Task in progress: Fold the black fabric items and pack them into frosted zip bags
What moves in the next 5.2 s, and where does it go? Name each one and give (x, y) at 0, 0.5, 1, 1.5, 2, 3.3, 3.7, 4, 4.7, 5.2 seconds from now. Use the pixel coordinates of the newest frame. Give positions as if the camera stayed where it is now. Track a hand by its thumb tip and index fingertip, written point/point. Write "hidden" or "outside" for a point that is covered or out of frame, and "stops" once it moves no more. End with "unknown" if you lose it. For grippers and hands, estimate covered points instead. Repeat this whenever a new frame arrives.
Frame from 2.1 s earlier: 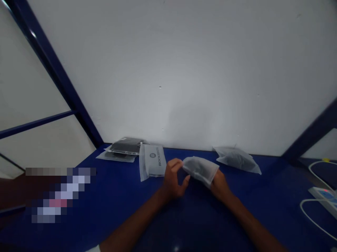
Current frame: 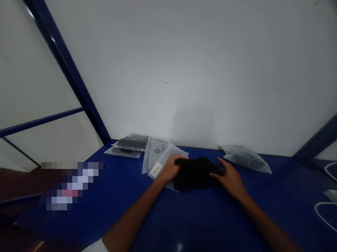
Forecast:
frosted zip bag with white label: (166, 161) (166, 161) (166, 161) (166, 161) (166, 161) (169, 164) (180, 161) (187, 158) (196, 160) (193, 158)
black fabric item: (197, 174) (199, 172) (204, 175) (202, 180) (196, 183) (209, 171) (205, 182) (207, 191) (212, 196) (211, 188)
left hand: (182, 166)/(187, 160) (182, 158)/(184, 153) (193, 168)/(191, 161) (197, 171)/(193, 175) unknown
right hand: (211, 172)/(215, 158) (217, 174)/(214, 163) (213, 165)/(217, 154) (215, 164)/(214, 159) (203, 194)/(191, 187) (214, 169)/(212, 164) (208, 181)/(207, 173) (209, 188)/(200, 170) (209, 191)/(204, 180) (209, 178)/(206, 171)

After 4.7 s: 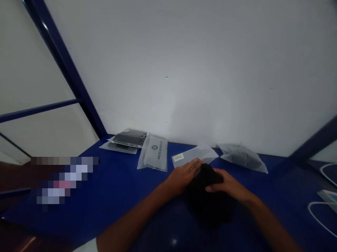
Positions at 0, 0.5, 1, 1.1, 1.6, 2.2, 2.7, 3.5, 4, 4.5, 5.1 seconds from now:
frosted zip bag with white label: (195, 157) (192, 156) (191, 156) (191, 156) (194, 152) (194, 158) (199, 157) (200, 158) (212, 159) (208, 160) (203, 159)
black fabric item: (210, 195) (209, 186) (208, 183) (209, 184) (210, 178) (204, 171) (206, 166) (205, 162) (212, 160) (212, 161) (208, 160)
left hand: (194, 178)/(204, 161) (193, 179)/(205, 161) (198, 176)/(207, 163) (199, 177)/(208, 163) (200, 176)/(211, 164) (199, 183)/(216, 171) (193, 177)/(199, 165) (195, 178)/(196, 177) (207, 180)/(200, 180) (209, 178)/(205, 183) (201, 171)/(194, 170)
right hand: (207, 189)/(202, 178) (207, 177)/(204, 169) (204, 173)/(203, 165) (204, 176)/(201, 165) (208, 170)/(207, 162) (208, 168)/(208, 162) (205, 170)/(207, 162) (204, 170)/(205, 162) (211, 164)/(213, 159) (207, 166)/(209, 162) (204, 167)/(212, 168)

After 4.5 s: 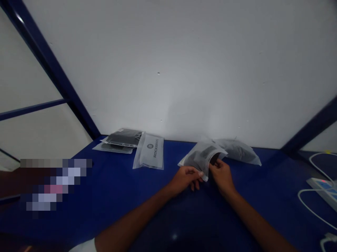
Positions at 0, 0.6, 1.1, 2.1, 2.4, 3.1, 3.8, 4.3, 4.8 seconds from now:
frosted zip bag with white label: (203, 156) (199, 155) (199, 155) (198, 155) (198, 155) (198, 155) (197, 153) stops
black fabric item: (207, 157) (204, 156) (204, 157) (203, 157) (203, 156) (202, 153) (199, 153) stops
left hand: (205, 174)/(201, 179) (197, 167)/(190, 167) (198, 169)/(189, 167) (195, 169)/(187, 163) (196, 168)/(186, 162) (199, 168)/(187, 161) (189, 166)/(185, 161) (190, 167)/(187, 162) (184, 162)/(181, 158)
right hand: (202, 162)/(204, 158) (200, 163)/(207, 164) (198, 164)/(198, 177) (193, 169)/(198, 176) (194, 166)/(198, 172) (205, 157)/(209, 163) unknown

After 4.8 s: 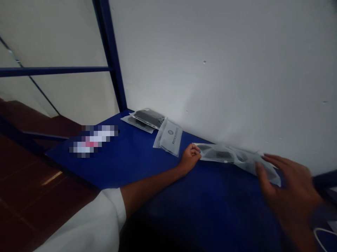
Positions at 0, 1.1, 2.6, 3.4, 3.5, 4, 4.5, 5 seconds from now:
frosted zip bag with white label: (215, 153) (202, 147) (208, 151) (216, 159) (215, 160) (210, 152) (205, 148) (205, 148)
black fabric item: (217, 154) hidden (212, 154) (219, 161) (219, 161) (211, 153) (208, 149) (207, 149)
frosted zip bag with dark contents: (255, 166) (237, 158) (216, 211) (216, 211) (216, 211) (216, 211) (214, 213) (214, 202)
left hand: (200, 157)/(198, 152) (215, 169)/(212, 148) (203, 165)/(213, 164) (210, 166)/(216, 163) (208, 164)/(214, 162) (200, 153)/(204, 148) (209, 162)/(211, 161) (217, 169)/(211, 170)
right hand: (264, 175)/(269, 164) (264, 168)/(266, 164) (220, 172)/(218, 166) (221, 171)/(216, 170) (222, 170)/(218, 170) (231, 168)/(235, 173) (215, 185)/(212, 175) (222, 174)/(221, 170)

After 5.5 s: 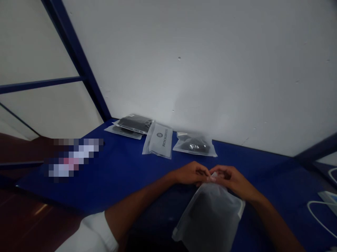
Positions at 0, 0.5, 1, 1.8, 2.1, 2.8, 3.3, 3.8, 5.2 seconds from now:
frosted zip bag with dark contents: (210, 217) (219, 186) (224, 178) (223, 181) (221, 182) (223, 184) (224, 185) (229, 186) (216, 164)
left hand: (214, 182)/(211, 183) (205, 167)/(204, 170) (201, 165)/(199, 167) (199, 171)/(202, 165) (201, 171)/(202, 166) (203, 174)/(205, 165) (205, 171)/(206, 164) (210, 167)/(212, 157) (194, 145)/(192, 141)
right hand: (210, 179)/(207, 176) (229, 159)/(229, 159) (238, 156)/(239, 156) (234, 157)/(235, 159) (231, 158)/(232, 157) (213, 170)/(209, 162) (215, 169)/(211, 161) (215, 170)/(209, 166) (239, 163)/(236, 158)

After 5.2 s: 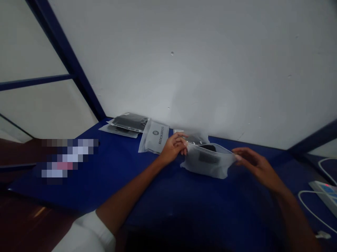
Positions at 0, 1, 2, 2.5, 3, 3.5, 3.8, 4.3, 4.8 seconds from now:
frosted zip bag with white label: (192, 137) (191, 143) (180, 197) (182, 214) (179, 216) (215, 166) (212, 167) (206, 180) (205, 184)
black fabric item: hidden (194, 143) (180, 195) (183, 212) (180, 216) (216, 167) (213, 168) (208, 180) (207, 184)
frosted zip bag with dark contents: (209, 160) (237, 151) (230, 152) stops
left hand: (189, 142)/(187, 137) (182, 150)/(184, 139) (193, 170)/(193, 173) (196, 180)/(194, 183) (202, 180)/(197, 182) (185, 154)/(179, 157) (193, 153)/(196, 145) (191, 162)/(196, 164) (189, 170)/(193, 173)
right hand: (233, 158)/(231, 153) (248, 148)/(257, 145) (203, 174)/(197, 173) (201, 177)/(202, 178) (199, 178)/(201, 182) (236, 151)/(238, 153) (231, 152)/(232, 152) (222, 154)/(222, 154) (217, 156)/(217, 156)

